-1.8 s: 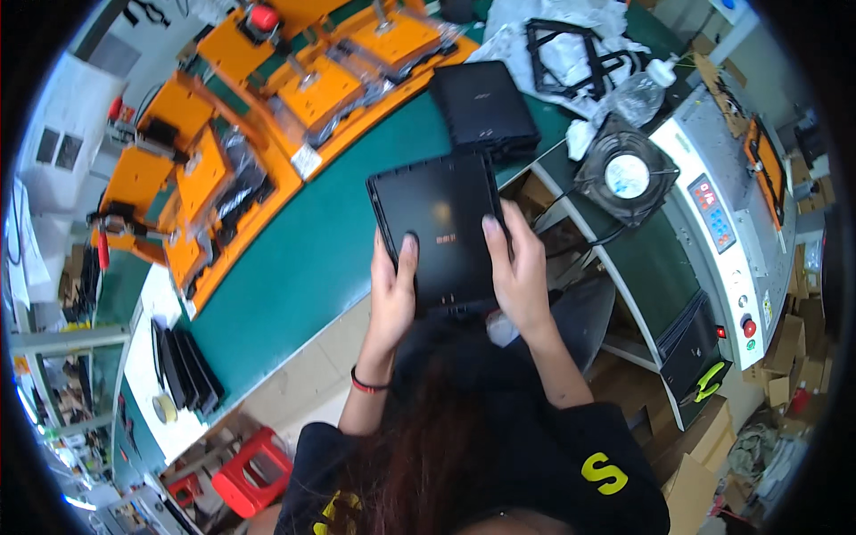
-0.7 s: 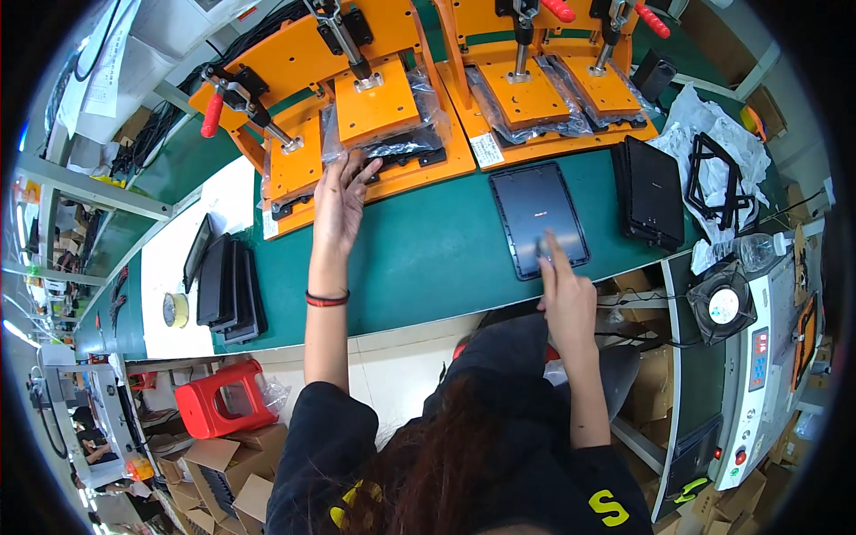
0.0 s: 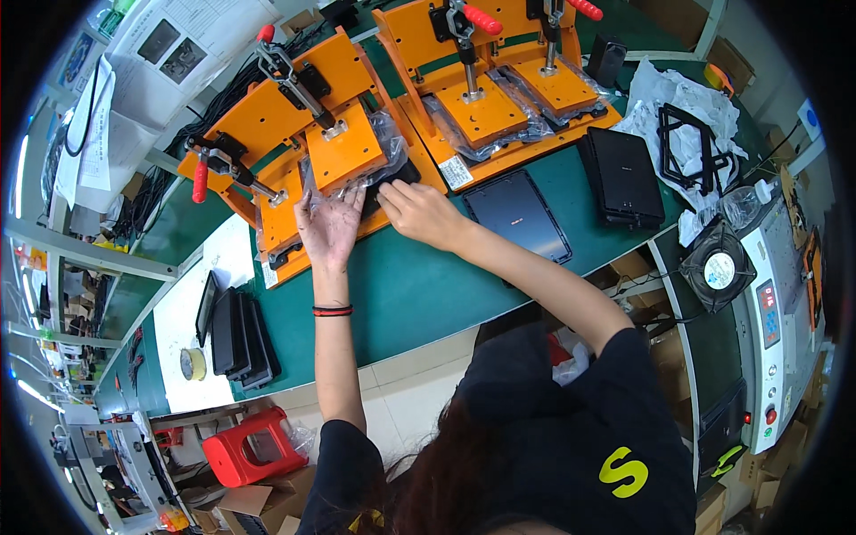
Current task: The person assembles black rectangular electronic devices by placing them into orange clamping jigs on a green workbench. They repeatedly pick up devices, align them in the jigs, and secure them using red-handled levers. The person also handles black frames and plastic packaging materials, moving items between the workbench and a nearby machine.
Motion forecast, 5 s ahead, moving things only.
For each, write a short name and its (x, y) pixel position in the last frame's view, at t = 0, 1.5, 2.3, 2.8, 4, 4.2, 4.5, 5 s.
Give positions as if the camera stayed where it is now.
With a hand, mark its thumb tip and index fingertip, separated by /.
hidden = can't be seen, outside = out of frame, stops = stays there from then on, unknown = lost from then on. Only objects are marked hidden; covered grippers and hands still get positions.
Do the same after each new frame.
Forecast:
black tablet casing: (518, 222) (518, 222) (518, 222) (518, 222) (529, 231) (527, 225) (485, 232) (384, 207)
black tablet casing: (381, 181) hidden (428, 279) stops
clear plastic sheet: (364, 171) (432, 269) (511, 228) (517, 228) (523, 238) (525, 231) (485, 238) (384, 209)
left hand: (305, 193)/(331, 163) (354, 251)/(336, 234) (482, 233)/(443, 182) (515, 260)/(479, 206) (470, 215)/(471, 213) (484, 224)/(492, 227) (437, 242)/(440, 239) (355, 224)/(341, 212)
right hand: (398, 214)/(397, 204) (497, 229)/(497, 214) (569, 210)/(589, 193) (575, 229)/(586, 198) (561, 224)/(576, 235) (559, 224)/(556, 226) (520, 213)/(513, 213) (413, 180)/(429, 181)

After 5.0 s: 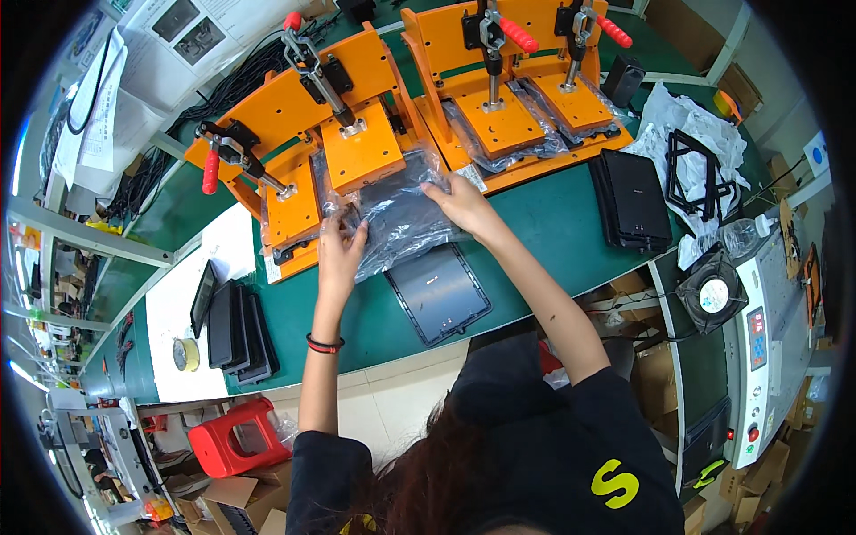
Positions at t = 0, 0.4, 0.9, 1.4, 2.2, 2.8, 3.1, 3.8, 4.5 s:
black tablet casing: (399, 214) (390, 191) (387, 191) (371, 192) (376, 190) (372, 191) (379, 184) stops
clear plastic sheet: (395, 214) (394, 205) (389, 202) (372, 199) (377, 193) (376, 195) (384, 189) stops
left hand: (363, 226)/(349, 212) (368, 208)/(354, 194) (365, 194)/(363, 188) (344, 193)/(339, 176) (316, 193)/(301, 173) (350, 220)/(332, 198) (365, 205)/(356, 199) (375, 200)/(362, 174) (253, 45)/(255, 42)
right hand: (424, 186)/(438, 187) (418, 182)/(424, 157) (420, 182)/(428, 158) (379, 169)/(382, 139) (411, 163)/(403, 146) (418, 204)/(404, 193) (406, 170)/(401, 153) (391, 174)/(390, 152) (494, 187)/(476, 179)

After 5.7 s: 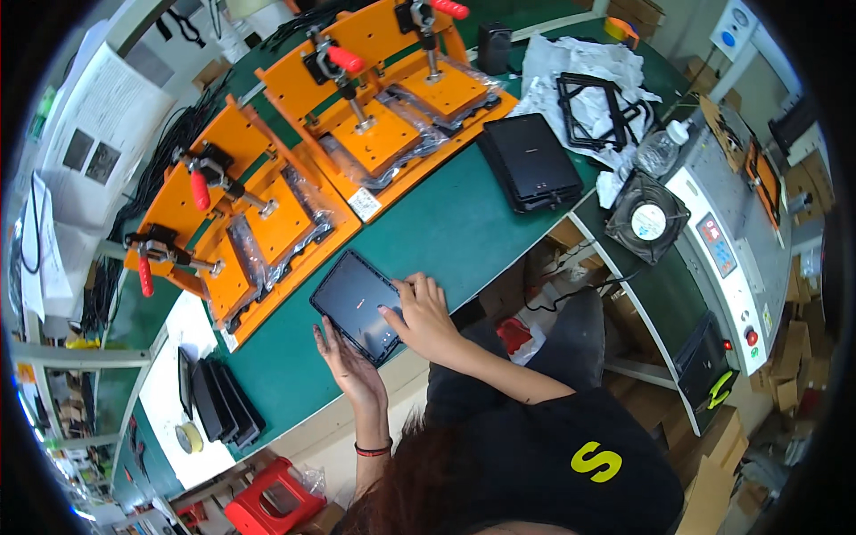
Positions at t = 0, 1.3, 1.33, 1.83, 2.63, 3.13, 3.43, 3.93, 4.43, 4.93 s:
black tablet casing: (361, 306) (439, 244) (440, 242) (480, 220) (527, 135) (525, 156) (516, 149) stops
black rectangular frame: (764, 181) (764, 181) (764, 181) (764, 181) (764, 181) (764, 181) (764, 181) (743, 186) (752, 193) (771, 187)
black rectangular frame: hidden hidden hidden hidden hidden hidden outside outside outside (810, 271)
left hand: (325, 343)/(316, 323) (368, 273)/(401, 245) (368, 272)/(404, 241) (384, 251)/(421, 230) (512, 42)/(546, 77) (524, 83)/(534, 96) (594, 68)/(604, 70) (738, 152)/(727, 145) (739, 137)/(735, 140) (702, 131)/(709, 134)
right hand: (385, 309)/(399, 281) (480, 310)/(477, 307) (481, 308)/(479, 306) (520, 287)/(513, 281) (566, 197)/(575, 192) (541, 204)/(551, 202) (631, 309)/(645, 304) outside outside (783, 274)/(789, 260)

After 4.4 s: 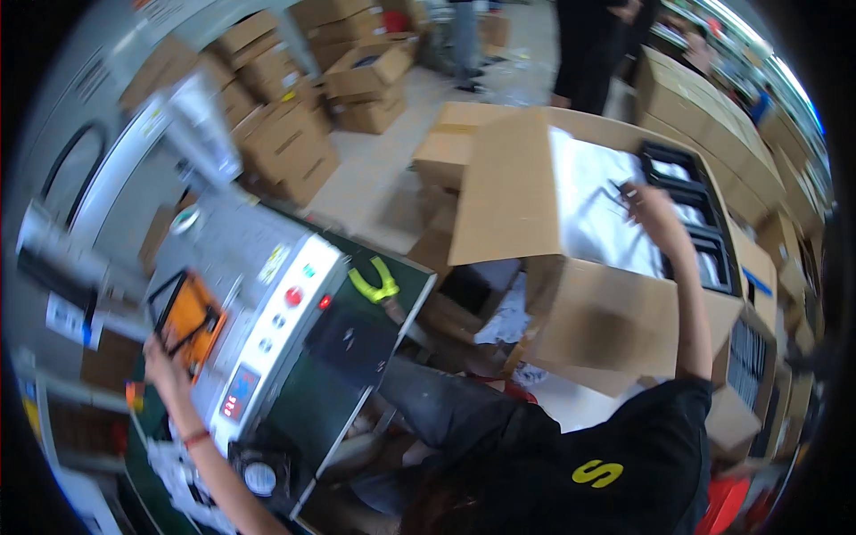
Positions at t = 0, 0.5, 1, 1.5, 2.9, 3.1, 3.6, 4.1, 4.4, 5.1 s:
black rectangular frame: (183, 314) (151, 440) outside outside (361, 473) (369, 471) (374, 486) (359, 499) (355, 504) (352, 505)
black rectangular frame: (605, 221) (179, 272) (187, 326) (179, 306) stops
left hand: (150, 336)/(157, 329) (171, 494)/(165, 460) outside outside (349, 530)/(351, 484) (355, 528)/(388, 457) (380, 498)/(366, 454) (352, 512)/(335, 466) (359, 528)/(337, 472) (353, 501)/(334, 475)
right hand: (621, 204)/(622, 196) (206, 307)/(190, 305) (202, 361)/(192, 354) (287, 289)/(279, 265) (372, 421)/(291, 439) (381, 426)/(303, 455) (374, 378)/(363, 323) (357, 348)/(350, 336) (320, 386)/(313, 381) (370, 384)/(359, 332)

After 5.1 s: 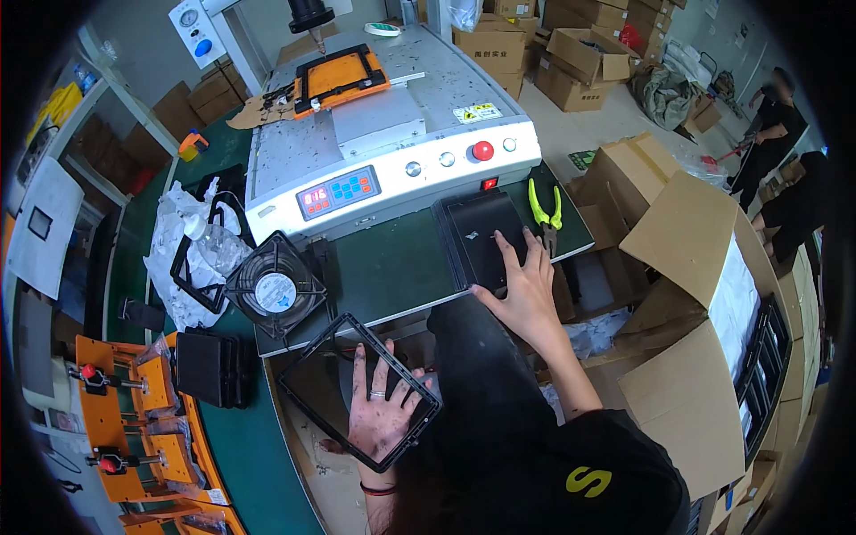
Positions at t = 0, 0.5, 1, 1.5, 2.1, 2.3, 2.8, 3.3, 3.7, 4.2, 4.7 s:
black rectangular frame: (360, 392) (362, 396) (355, 375) (354, 377) (352, 383) (354, 384) (383, 375) (267, 440) (234, 445) (229, 444) (214, 456)
black back panel with logo: (483, 238) (487, 237) (469, 263) (356, 366) (355, 376) (357, 376) (386, 371) (273, 435) (239, 442) (235, 439) (217, 454)
left hand: (361, 388)/(361, 347) (356, 392)/(361, 352) (338, 417)/(356, 326) (333, 411)/(353, 331) (326, 437)/(346, 332) (326, 434)/(349, 333) (353, 398)/(366, 361) (269, 462)/(253, 447) (233, 471)/(225, 453) (135, 442)/(115, 453) (66, 421)/(74, 435)
right hand: (474, 289)/(506, 234) (480, 278)/(507, 230) (476, 335)/(490, 261) (403, 430)/(384, 360) (400, 437)/(383, 368) (401, 437)/(383, 368) (410, 367)/(403, 342) (283, 425)/(270, 407) (291, 464)/(264, 444) (277, 458)/(266, 460) (241, 461)/(237, 465)

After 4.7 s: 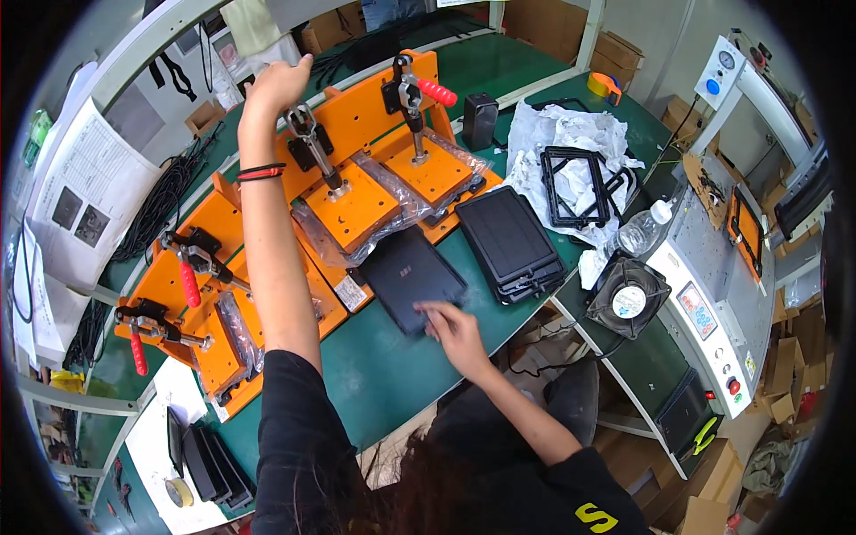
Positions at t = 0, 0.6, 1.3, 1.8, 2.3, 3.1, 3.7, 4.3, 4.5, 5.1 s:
red-handled toggle clamp: (301, 120) (303, 111) (303, 111) (303, 111) (324, 143) stops
black rectangular frame: (411, 277) (377, 251) hidden hidden hidden hidden hidden hidden hidden hidden
black back panel with logo: (411, 277) (377, 251) hidden hidden hidden hidden hidden hidden hidden hidden
black tablet casing: hidden hidden (381, 242) (433, 316) (446, 341) (497, 319) (512, 223) (508, 232) (504, 229) (406, 339)
stack of black tablet casings: (511, 246) (511, 246) (511, 246) (511, 246) (511, 246) (511, 246) (511, 246) (511, 246) (508, 244) (412, 351)
left hand: (309, 59)/(287, 74) (309, 232)/(310, 243) (294, 221)/(314, 218) (271, 128)/(248, 121) (343, 84)/(349, 102) (450, 221)/(479, 227) (508, 149)/(494, 158) (458, 208)/(456, 197) (459, 226)/(465, 217) (356, 345)/(373, 320)
right hand: (430, 312)/(417, 306) (375, 249)/(375, 244) (381, 237)/(375, 248) (440, 357)/(432, 359) (465, 385)/(458, 387) (525, 358)/(526, 349) (528, 258)/(530, 270) (562, 215)/(557, 224) (541, 203)/(530, 209) (447, 320)/(439, 301)

